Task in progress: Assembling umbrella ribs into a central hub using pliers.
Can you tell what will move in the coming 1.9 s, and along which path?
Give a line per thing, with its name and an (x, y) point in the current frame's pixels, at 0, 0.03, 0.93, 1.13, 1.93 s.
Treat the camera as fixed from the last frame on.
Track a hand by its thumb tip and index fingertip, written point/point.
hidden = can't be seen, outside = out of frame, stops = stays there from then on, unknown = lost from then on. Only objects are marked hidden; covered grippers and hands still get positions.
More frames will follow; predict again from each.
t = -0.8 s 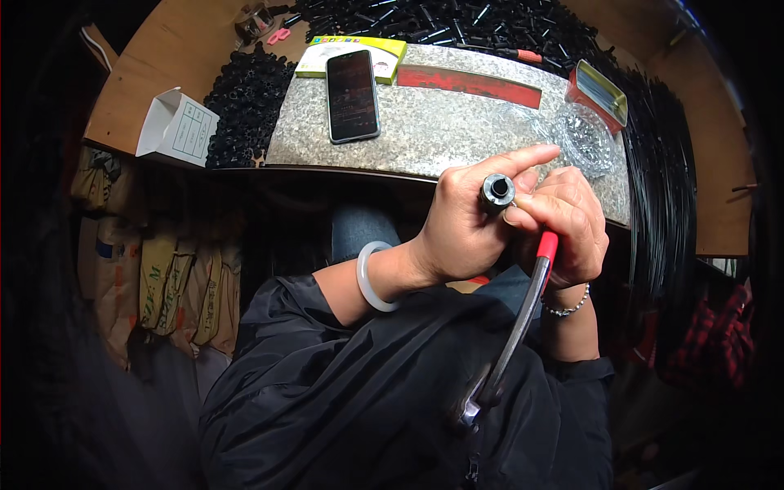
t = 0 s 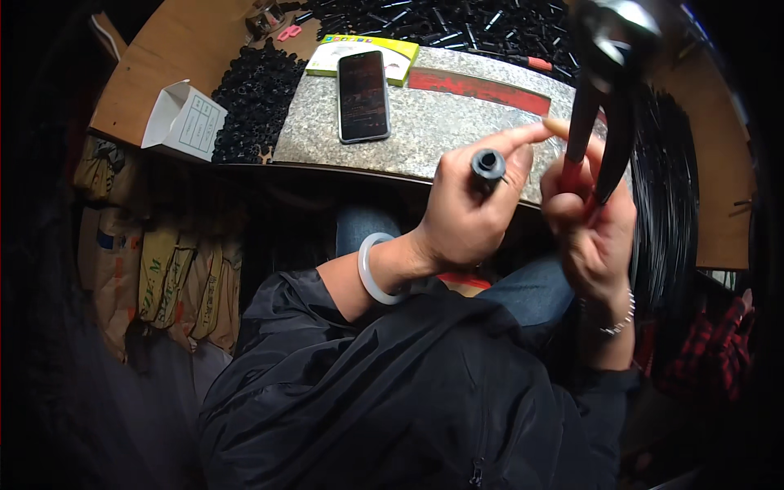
red-handled steel pliers: (598, 122) (591, 116) (565, 219) (567, 227) (579, 195)
black cylindrical umbrella hub: (486, 169) (478, 160) (480, 156) (484, 163) (497, 122)
left hand: (530, 169)/(540, 139) (516, 153)/(531, 132) (515, 139)/(538, 123) (517, 143)/(540, 128) (518, 110)/(542, 101)
right hand: (535, 199)/(547, 145) (543, 205)/(541, 154) (592, 296)/(577, 241) (587, 290)/(588, 292) (591, 241)/(603, 248)

